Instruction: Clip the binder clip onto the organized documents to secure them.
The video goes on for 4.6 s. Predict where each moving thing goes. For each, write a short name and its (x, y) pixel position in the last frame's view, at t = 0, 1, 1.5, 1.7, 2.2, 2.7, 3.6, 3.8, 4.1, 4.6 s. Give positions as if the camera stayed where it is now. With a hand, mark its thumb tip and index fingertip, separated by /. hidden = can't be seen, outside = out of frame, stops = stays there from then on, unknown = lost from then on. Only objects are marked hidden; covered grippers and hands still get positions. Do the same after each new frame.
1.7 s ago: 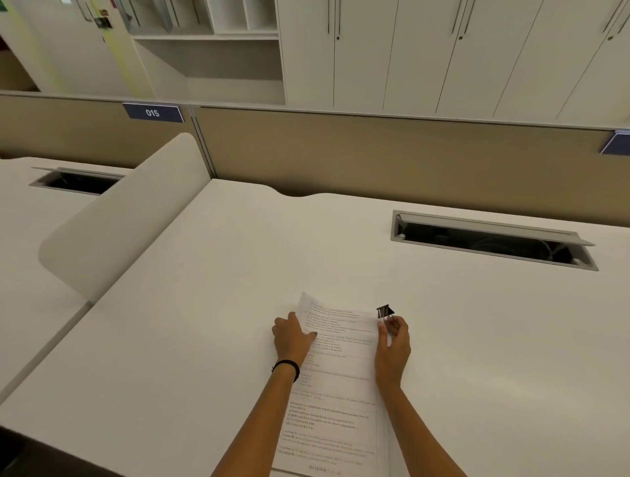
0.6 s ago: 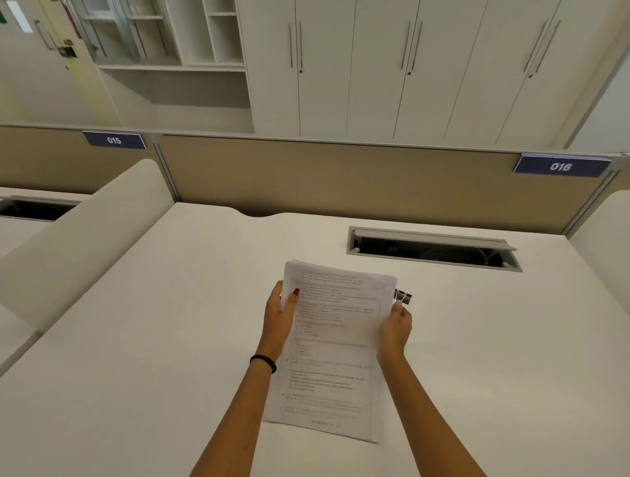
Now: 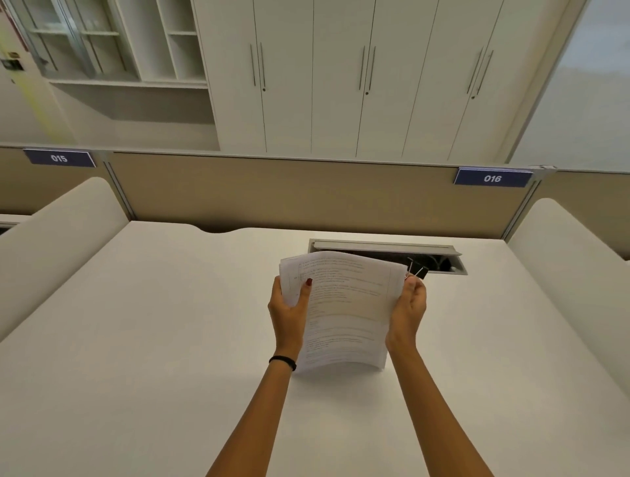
stack of printed papers: (342, 313) (348, 315) (349, 316) (350, 317) (352, 323) (359, 319) (356, 318) (356, 317) (358, 320) (351, 328)
black binder clip: (417, 270) (418, 272) (418, 273) (414, 272) (425, 275) (425, 270) (426, 272) (427, 272) (433, 274) (451, 269)
left hand: (307, 281)/(299, 274) (287, 255)/(296, 263) (282, 275)/(308, 273) (291, 273)/(309, 271) (294, 272)/(302, 274) (290, 261)/(301, 261) (292, 272)/(308, 269) (297, 270)/(305, 269) (301, 268)/(307, 269) (307, 255)/(313, 256)
right hand: (411, 279)/(400, 278) (414, 274)/(400, 275) (413, 272)/(399, 272) (407, 270)/(395, 273) (424, 277)/(408, 276) (432, 273)/(430, 265) (431, 275)/(418, 275) (431, 275)/(419, 275) (438, 274)/(420, 279) (471, 267)/(447, 264)

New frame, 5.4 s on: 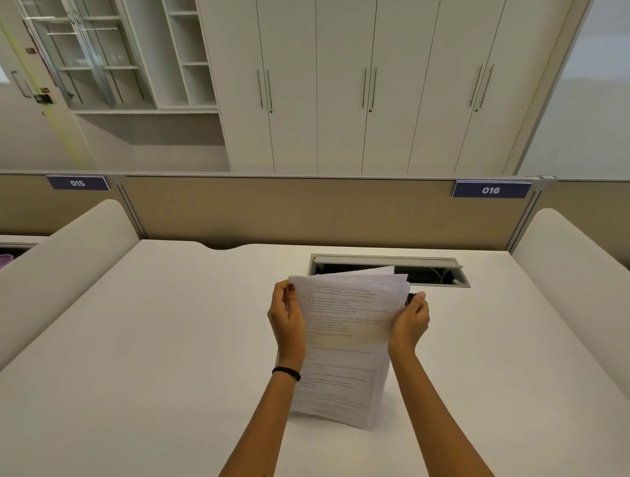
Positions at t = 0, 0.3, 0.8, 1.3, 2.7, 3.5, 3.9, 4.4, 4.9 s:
stack of printed papers: (343, 346) (345, 330) (349, 328) (346, 328) (343, 327) (342, 332) (343, 333) (343, 333) (339, 341)
black binder clip: (411, 298) (414, 292) (420, 291) (418, 289) (410, 301) (413, 303) (413, 303) (414, 302) (432, 291)
left hand: (290, 287)/(296, 284) (291, 277)/(298, 274) (290, 287)/(291, 275) (314, 299)/(302, 289) (291, 296)/(294, 289) (284, 283)/(291, 285) (282, 285)/(292, 286) (288, 292)/(294, 293) (287, 282)/(294, 289)
right hand: (420, 294)/(401, 299) (420, 290)/(399, 299) (429, 289)/(412, 296) (428, 289)/(411, 295) (418, 301)/(401, 305) (419, 304)/(404, 308) (419, 304)/(404, 306) (421, 303)/(404, 306) (449, 289)/(434, 284)

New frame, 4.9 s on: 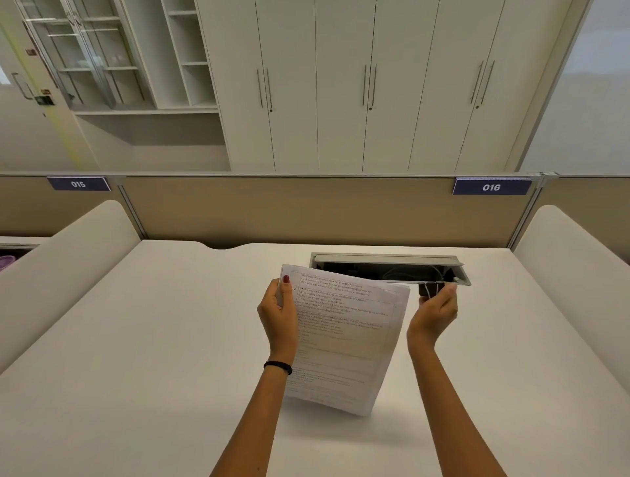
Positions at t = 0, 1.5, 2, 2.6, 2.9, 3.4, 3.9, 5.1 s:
stack of printed papers: (339, 339) (340, 326) (334, 324) (338, 321) (338, 334) (332, 336) (349, 349) (351, 377)
black binder clip: (431, 289) (430, 300) (399, 300) (399, 311) (400, 307) (410, 291) (339, 287) (356, 292)
left hand: (286, 281)/(293, 288) (291, 271)/(298, 269) (278, 273)/(289, 273) (285, 291)/(288, 282) (281, 285)/(287, 283) (292, 274)/(284, 259) (320, 275)/(327, 272) (350, 284)/(348, 282)
right hand: (448, 287)/(433, 282) (419, 289)/(414, 290) (382, 299)/(384, 287) (381, 309)/(383, 299) (382, 303)/(382, 296) (427, 276)/(408, 275) (346, 265)/(340, 270) (367, 247)/(365, 278)

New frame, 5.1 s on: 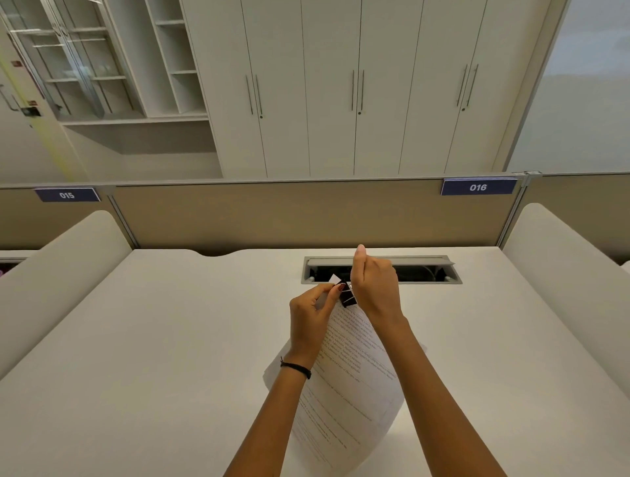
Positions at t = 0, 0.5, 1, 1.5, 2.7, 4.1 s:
stack of printed papers: (345, 379) (346, 376) (342, 370) (344, 371) (332, 341) (262, 306)
black binder clip: (348, 294) (351, 291) (362, 286) (361, 285) (280, 268) (238, 257)
left hand: (341, 287)/(339, 284) (343, 285)/(342, 283) (343, 285)/(342, 275) (340, 284)/(342, 278) (261, 270)/(265, 270) (218, 327)/(218, 321)
right hand: (357, 250)/(355, 280) (359, 246)/(360, 277) (368, 236)/(372, 270) (364, 233)/(367, 266) (385, 250)/(375, 249) (290, 295)/(296, 292)

